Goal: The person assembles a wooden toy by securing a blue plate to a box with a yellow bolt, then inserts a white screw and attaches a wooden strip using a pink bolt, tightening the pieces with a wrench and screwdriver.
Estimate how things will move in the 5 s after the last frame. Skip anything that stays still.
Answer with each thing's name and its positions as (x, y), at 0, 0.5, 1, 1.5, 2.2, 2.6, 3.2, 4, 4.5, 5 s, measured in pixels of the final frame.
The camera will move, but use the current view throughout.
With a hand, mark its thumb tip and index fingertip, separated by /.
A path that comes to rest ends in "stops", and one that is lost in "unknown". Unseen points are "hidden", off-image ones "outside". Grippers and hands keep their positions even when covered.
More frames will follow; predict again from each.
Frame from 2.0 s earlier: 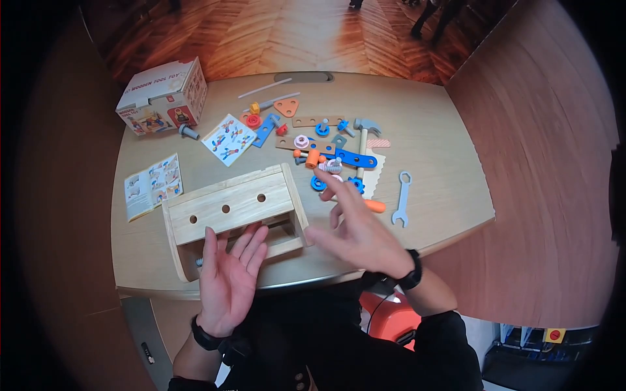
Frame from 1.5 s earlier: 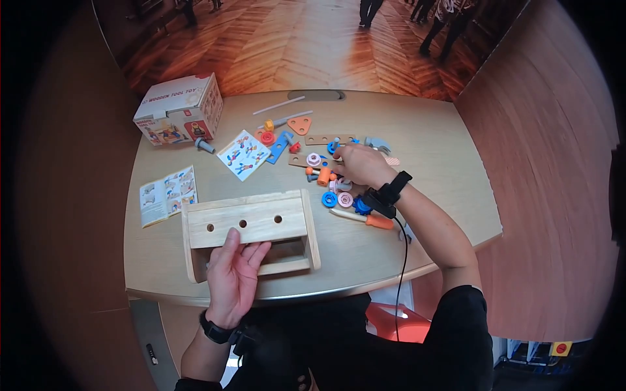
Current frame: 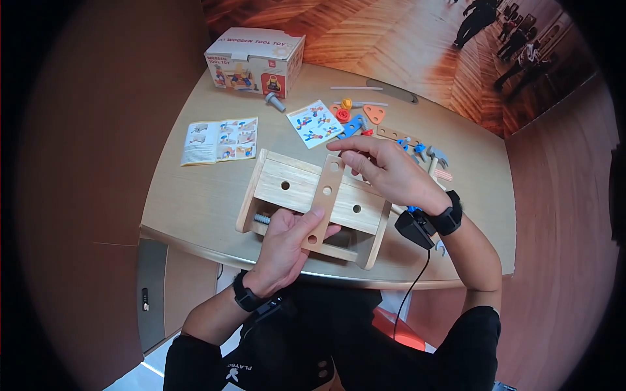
four-hole wooden strip: (324, 201) (322, 206) (329, 198) (332, 192) (332, 190) stops
left hand: (319, 207)/(327, 194) (316, 209)/(326, 201) (309, 210)/(324, 204) (315, 214)/(329, 212) (316, 214)/(327, 210) (319, 213)/(331, 206) (321, 214)/(334, 210) (322, 215)/(330, 201) (322, 214)/(334, 203) (325, 213)/(335, 203)
right hand: (341, 166)/(333, 153) (345, 181)/(334, 158) (344, 171)/(338, 151) (346, 166)/(340, 147) (348, 165)/(342, 148) stops

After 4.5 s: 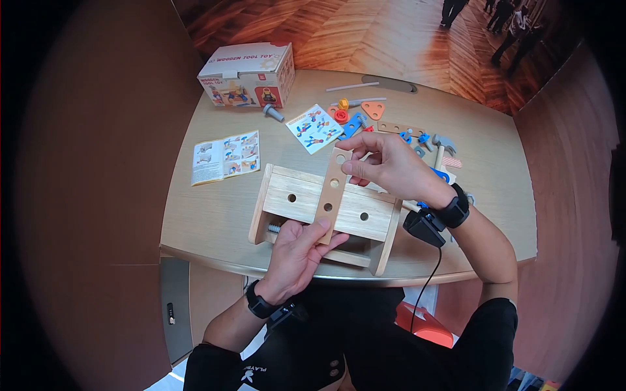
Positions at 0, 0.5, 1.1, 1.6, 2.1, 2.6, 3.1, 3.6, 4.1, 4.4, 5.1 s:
four-hole wooden strip: (332, 195) (332, 195) (331, 195) (332, 192) (334, 189) (334, 192) (334, 193) (335, 192) (341, 178) (341, 176) (342, 172)
right hand: (344, 168)/(338, 151) (345, 168)/(340, 149) (346, 163)/(339, 149) (347, 160)/(339, 149) (348, 156)/(341, 145) (349, 161)/(342, 147) (349, 163)/(343, 148) (350, 161)/(343, 148) (356, 147)/(350, 135) (356, 144)/(349, 132) (355, 140)/(349, 128)

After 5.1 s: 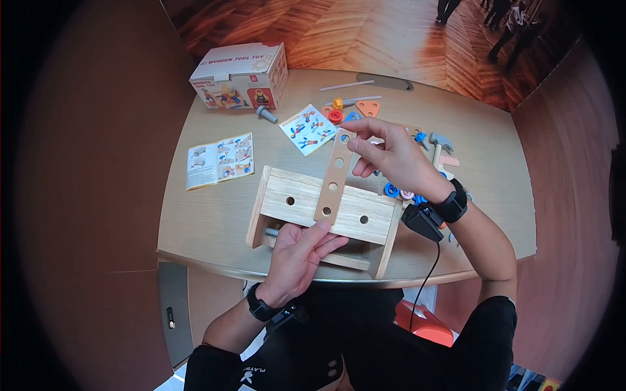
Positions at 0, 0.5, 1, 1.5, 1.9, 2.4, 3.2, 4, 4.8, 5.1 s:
wooden toolbox: (324, 221) (325, 220) (325, 223) (322, 223) (320, 222) (320, 221) (320, 220) (307, 220) (309, 221) (316, 219)
four-hole wooden strip: (335, 175) (338, 174) (330, 177) (324, 178) (321, 177) (327, 175) (327, 174) (326, 172) (327, 167) (333, 169)
pink slotted bolt: hidden hidden (402, 176) (402, 176) (402, 177) (399, 176) (392, 172) (319, 212) (324, 209) (332, 207)
left hand: (320, 220)/(334, 210) (322, 218)/(335, 208) (312, 222)/(312, 216) (307, 224)/(308, 217) (306, 222)/(307, 214) (313, 220)/(326, 210) (315, 219)/(328, 208) (316, 220)/(330, 207) (319, 218)/(334, 211) (323, 221)/(338, 210)
right hand: (349, 142)/(342, 129) (352, 142)/(346, 130) (447, 161)/(440, 142) (426, 202)/(425, 188) (412, 185)/(410, 170) (402, 177)/(393, 166) (392, 185)/(399, 171) (323, 231)/(321, 215) (312, 234)/(340, 201) (326, 221)/(347, 190)

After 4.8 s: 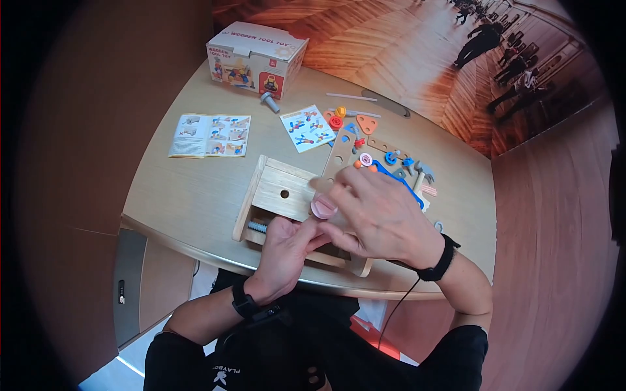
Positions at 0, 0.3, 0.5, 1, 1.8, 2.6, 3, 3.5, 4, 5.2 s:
wooden toolbox: (305, 215) (311, 214) (313, 214) (318, 214) (324, 214) (321, 215) (323, 215) (326, 215) (332, 218) (323, 222)
four-hole wooden strip: (335, 167) (341, 170) (342, 171) (350, 170) (356, 169) (351, 172) (352, 171) (357, 170) (363, 174) (361, 181)
pink slotted bolt: (324, 206) (331, 206) (330, 203) (337, 203) (346, 202) (343, 205) (341, 202) (346, 203) (343, 204) (335, 213)
left hand: (317, 214)/(332, 211) (319, 218)/(333, 211) (323, 217)/(337, 211) (324, 215)/(341, 215) (326, 211)/(338, 202) (328, 214)/(339, 203) (326, 213)/(341, 204) (308, 203)/(331, 194) (309, 199)/(331, 191) (298, 214)/(320, 215)
right hand: (313, 228)/(345, 201) (326, 218)/(352, 193) (328, 225)/(354, 197) (337, 222)/(357, 195) (346, 217)/(363, 198) (342, 218)/(361, 204) (346, 218)/(357, 202) (357, 226)/(362, 203) (355, 233)/(365, 210) (390, 212)/(387, 202)

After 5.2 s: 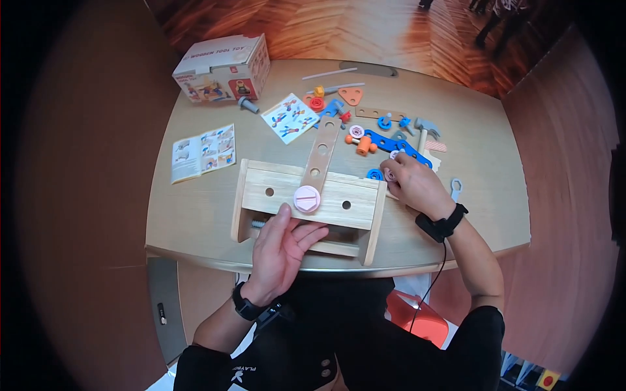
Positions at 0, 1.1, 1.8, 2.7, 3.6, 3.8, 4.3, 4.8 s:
wooden toolbox: (306, 210) (295, 216) (300, 211) (304, 207) (308, 208) (306, 210) (321, 211) (323, 207)
four-hole wooden strip: (320, 159) (295, 175) (307, 160) (297, 159) (304, 160) (299, 159) (309, 138) (336, 161)
pink slotted bolt: (306, 199) (292, 206) (300, 206) (301, 200) (307, 199) (311, 200) (321, 202) (326, 194)
pink round nut: (389, 174) (302, 237) hidden hidden hidden hidden hidden hidden
left hand: (278, 207)/(303, 203) (291, 243)/(305, 227) (297, 210)/(314, 195) (283, 190)/(308, 184) (285, 194)/(310, 187) (284, 193)/(308, 186) (295, 196)/(318, 185) (306, 197)/(323, 187)
right hand: (393, 181)/(387, 170) (326, 246)/(311, 214) (313, 211)/(302, 196) (308, 217)/(314, 189) (311, 217)/(320, 185) (309, 217)/(315, 187) (320, 191)/(305, 169) (358, 165)/(333, 151)

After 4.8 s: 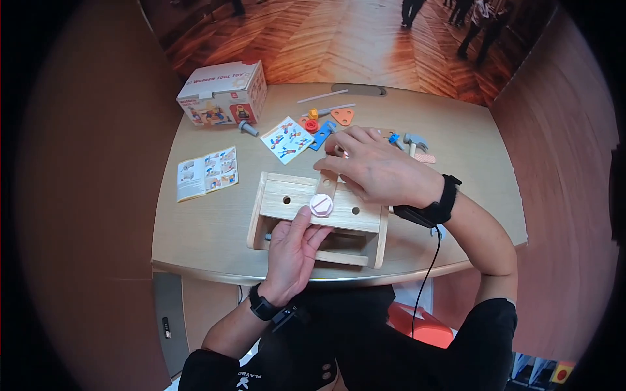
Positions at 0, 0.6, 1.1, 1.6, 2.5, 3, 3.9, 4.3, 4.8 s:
wooden toolbox: (319, 218) (318, 221) (317, 226) (312, 226) (302, 227) (309, 226) (314, 222) stops
four-hole wooden strip: (329, 176) (316, 174) (323, 180) (319, 182) (310, 185) (313, 182) (323, 174) (323, 171) (324, 158)
pink slotted bolt: (321, 205) (311, 209) (315, 217) (313, 218) (308, 219) (317, 218) (315, 218) (315, 214) (316, 210)
grey toy wrench: (436, 233) (436, 233) (439, 207) (443, 201) (261, 272) (295, 254) (300, 248) (300, 255) (309, 248)
left hand: (303, 208)/(319, 200) (292, 215)/(305, 208) (292, 222)/(304, 219) unknown
right hand: (348, 179)/(326, 167) (453, 204)/(449, 187) (442, 206)/(452, 202) (453, 207)/(454, 198) (341, 242)/(334, 206) (343, 238)/(335, 198) (327, 227)/(311, 208) (318, 229)/(321, 208) (325, 209)/(317, 187)

